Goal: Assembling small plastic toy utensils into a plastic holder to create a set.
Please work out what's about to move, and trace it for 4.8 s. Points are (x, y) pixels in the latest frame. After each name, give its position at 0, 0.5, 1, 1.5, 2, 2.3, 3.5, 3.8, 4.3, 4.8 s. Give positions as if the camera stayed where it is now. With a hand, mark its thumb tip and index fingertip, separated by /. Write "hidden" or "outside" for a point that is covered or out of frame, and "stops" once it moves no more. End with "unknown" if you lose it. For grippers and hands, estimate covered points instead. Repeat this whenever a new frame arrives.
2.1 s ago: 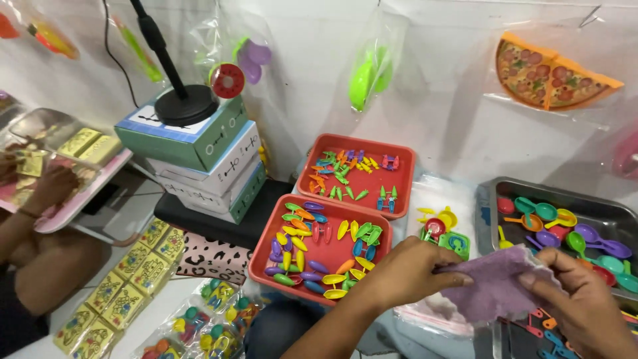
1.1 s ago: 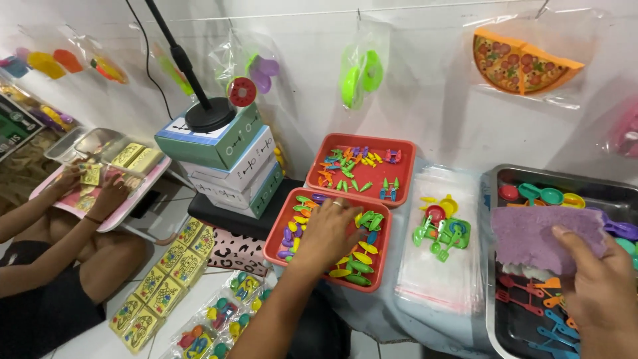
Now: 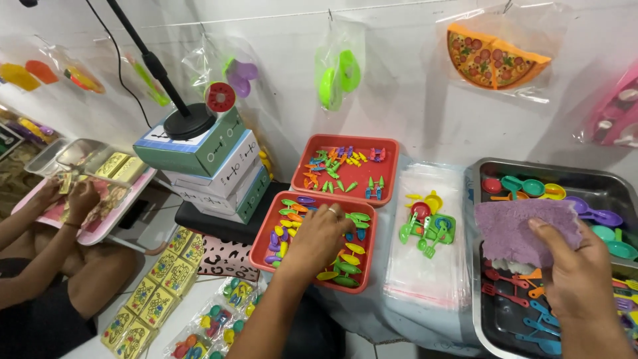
purple cloth: (523, 231) (515, 232) (513, 235) (468, 221) (451, 242) (444, 244) (442, 250) (451, 252) (496, 223) (456, 240)
yellow toy vegetable piece: (352, 253) (357, 244) (363, 233) (399, 238) (439, 243) (442, 238) (442, 238) (458, 238) (435, 221) (470, 231)
left hand: (341, 238)/(351, 227) (355, 258)/(361, 246) (362, 244)/(365, 224) (438, 210)/(457, 205) (430, 225)/(451, 229) (432, 237)/(436, 229) (417, 249)/(438, 225) (430, 251)/(442, 243) (427, 230)/(427, 212) (430, 240)/(445, 220)
right hand: (540, 227)/(543, 216) (529, 229)/(536, 213) (529, 231)/(530, 215) (464, 242)/(473, 224) (463, 254)/(460, 235) (463, 260)/(463, 236) (451, 265)/(449, 241) (459, 257)/(461, 243) (521, 226)/(504, 220) (461, 258)/(469, 228)

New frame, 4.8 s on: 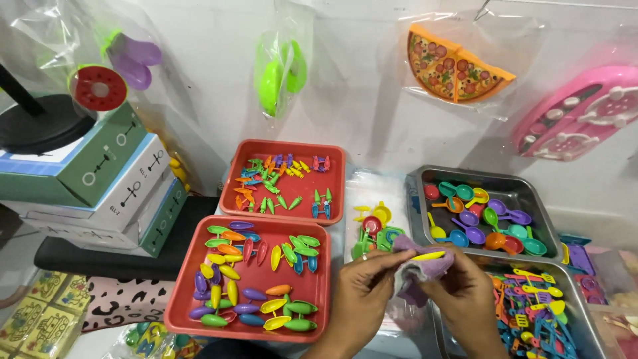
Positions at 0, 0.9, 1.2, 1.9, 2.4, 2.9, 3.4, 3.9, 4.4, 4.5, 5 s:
purple cloth: (419, 271) (426, 282) (424, 287) (433, 287) (425, 289) (426, 298) (431, 303) (444, 236) (457, 251) (436, 251) (447, 247)
yellow toy vegetable piece: (428, 257) (436, 256) (436, 269) (433, 265) (426, 263) (440, 280) (431, 283) (398, 256) (379, 268) (373, 252) (373, 252)
left hand: (396, 276)/(414, 255) (390, 289)/(411, 249) (402, 280)/(411, 260) (408, 280)/(412, 262) (408, 286)/(413, 257) (406, 292)/(422, 280) (419, 299)/(422, 286) (403, 271)/(400, 261) (391, 258)/(391, 229) (447, 280)/(419, 226) (374, 282)/(377, 244)
right hand: (419, 286)/(426, 252) (436, 280)/(433, 265) (434, 297)/(430, 270) (430, 295)/(428, 273) (424, 287)/(422, 267) (438, 306)/(427, 281) (436, 300)/(441, 291) (509, 232)/(476, 226) (508, 229)/(502, 245) (491, 250)/(469, 239) (465, 253)/(474, 237)

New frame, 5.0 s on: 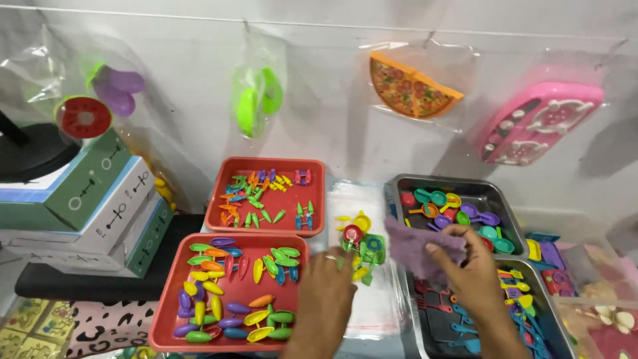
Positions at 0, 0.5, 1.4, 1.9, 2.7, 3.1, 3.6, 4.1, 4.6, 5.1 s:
purple cloth: (423, 249) (394, 187) stops
clear plastic bag: hidden hidden (363, 286) (363, 285) (285, 283) (346, 255) (312, 258) (322, 244) (331, 256) (327, 255)
left hand: (351, 287)/(351, 251) (347, 283)/(341, 272) (326, 304)/(358, 273) (359, 286)/(358, 286) (281, 248)/(286, 269) (328, 251)/(340, 233) (304, 235)/(312, 224) (306, 228)/(316, 218) (315, 230)/(327, 222) (311, 237)/(324, 227)
right hand: (432, 253)/(439, 237) (387, 226)/(397, 215) (370, 292)/(370, 289) (358, 274)/(353, 259) (352, 311)/(321, 277) (374, 273)/(377, 241) unknown

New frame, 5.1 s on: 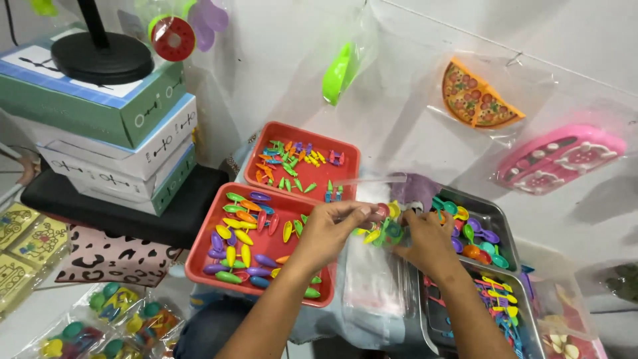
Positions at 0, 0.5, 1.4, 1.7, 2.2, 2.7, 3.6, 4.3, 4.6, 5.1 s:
green toy stove: (395, 232) (428, 219) (419, 261) (448, 248) (450, 242) (443, 248) (430, 253) (432, 257) (429, 260) (429, 267)
clear plastic bag: (375, 231) (368, 236) (410, 269) (409, 269) (411, 294) (418, 292) (411, 289) (407, 290) (409, 292) (416, 293)
left hand: (368, 210)/(378, 205) (356, 210)/(368, 205) (412, 260)/(415, 248) (402, 251)/(407, 244) (429, 287)/(430, 281) (427, 281)/(432, 281) (423, 277)/(426, 273) (418, 274)/(420, 274) (421, 275)/(423, 273) (423, 277)/(424, 274)
right hand: (392, 250)/(404, 225) (436, 244)/(449, 204) (438, 273)/(440, 236) (465, 269)/(462, 249) (463, 264)/(480, 238) (461, 269)/(470, 241) (451, 268)/(448, 245) (450, 270)/(450, 241) (455, 267)/(449, 248) (451, 269)/(448, 253)

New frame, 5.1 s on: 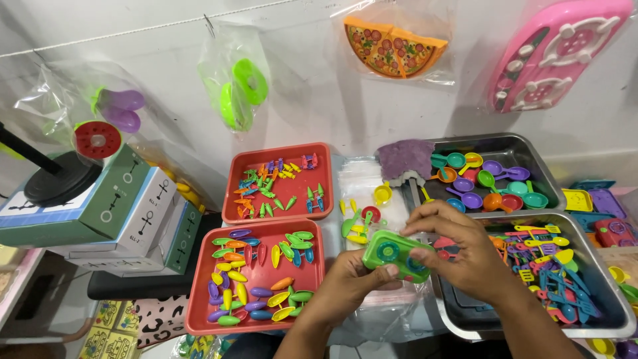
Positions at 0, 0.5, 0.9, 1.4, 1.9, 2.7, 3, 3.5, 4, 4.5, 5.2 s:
green toy stove: (399, 256) (397, 261) (390, 262) (387, 260) (392, 259) (383, 261) (390, 257) (390, 260) (386, 268) (394, 257) (397, 259)
clear plastic bag: (391, 289) (389, 287) (386, 285) (388, 283) (387, 286) (382, 279) (386, 276) (387, 274) (387, 281) (393, 270) (396, 269)
left hand: (392, 271)/(401, 263) (395, 269)/(401, 267) (386, 266)/(392, 261) (384, 261)/(393, 244) (373, 257)/(383, 251) (374, 264)/(372, 228) (375, 257)/(382, 239) (371, 245)/(386, 237) (375, 247)/(380, 253) (389, 277)/(392, 267) (389, 274)/(394, 261)
right hand: (413, 255)/(405, 239) (393, 274)/(395, 231) (403, 271)/(406, 250) (407, 253)/(404, 236) (400, 259)/(405, 256) (404, 257)/(401, 249) (411, 258)/(417, 249) (409, 253)/(410, 223) (403, 257)/(406, 257) (423, 252)/(428, 245) (423, 256)/(418, 236)

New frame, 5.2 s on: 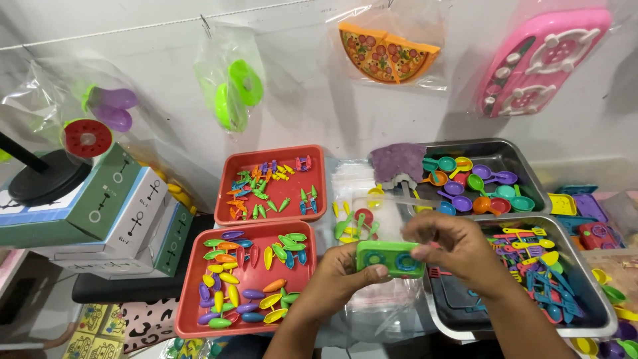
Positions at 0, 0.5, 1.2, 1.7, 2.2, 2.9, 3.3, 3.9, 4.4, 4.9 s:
green toy stove: (390, 259) (393, 271) (400, 277) (402, 283) (383, 262) (383, 268) (373, 273) (367, 275) (355, 275) (369, 295)
clear plastic bag: (389, 269) (391, 277) (401, 272) (401, 270) (381, 275) (387, 263) (380, 250) (378, 258) (363, 264) (365, 265)
left hand: (382, 274)/(387, 261) (387, 284)/(393, 267) (393, 292)/(399, 266) (389, 276)/(401, 265) (369, 255)/(381, 247) (380, 268)/(379, 263) (373, 261)/(379, 254) (366, 253)/(371, 243) (350, 246)/(358, 240) (336, 237)/(350, 230)
right hand: (415, 256)/(410, 237) (411, 259)/(413, 249) (420, 256)/(425, 247) (422, 241)/(425, 227) (405, 257)/(402, 249) (400, 271)/(392, 239) (387, 276)/(380, 254) (386, 272)/(386, 270) (379, 273)/(383, 266) (386, 271)/(382, 271)

